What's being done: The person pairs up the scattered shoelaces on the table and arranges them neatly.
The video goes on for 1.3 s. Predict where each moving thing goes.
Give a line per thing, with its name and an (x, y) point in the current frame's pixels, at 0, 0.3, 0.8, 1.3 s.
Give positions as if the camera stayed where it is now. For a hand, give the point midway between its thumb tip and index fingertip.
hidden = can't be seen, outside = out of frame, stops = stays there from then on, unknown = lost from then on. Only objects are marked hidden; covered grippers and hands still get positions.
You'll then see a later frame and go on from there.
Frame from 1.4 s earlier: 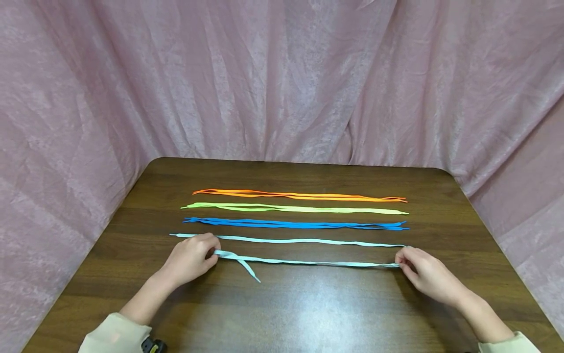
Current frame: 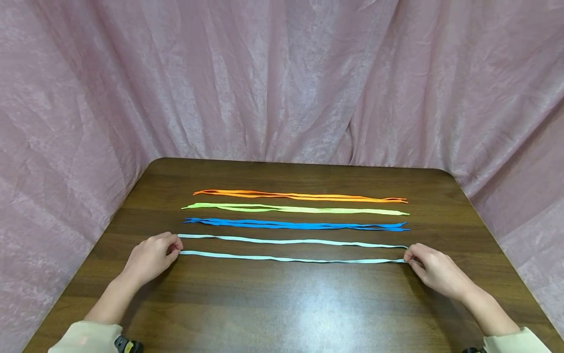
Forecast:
pale mint shoelace: (294, 260) (294, 260) (293, 256) (294, 247)
left hand: (178, 251) (174, 254) (170, 246) (172, 238)

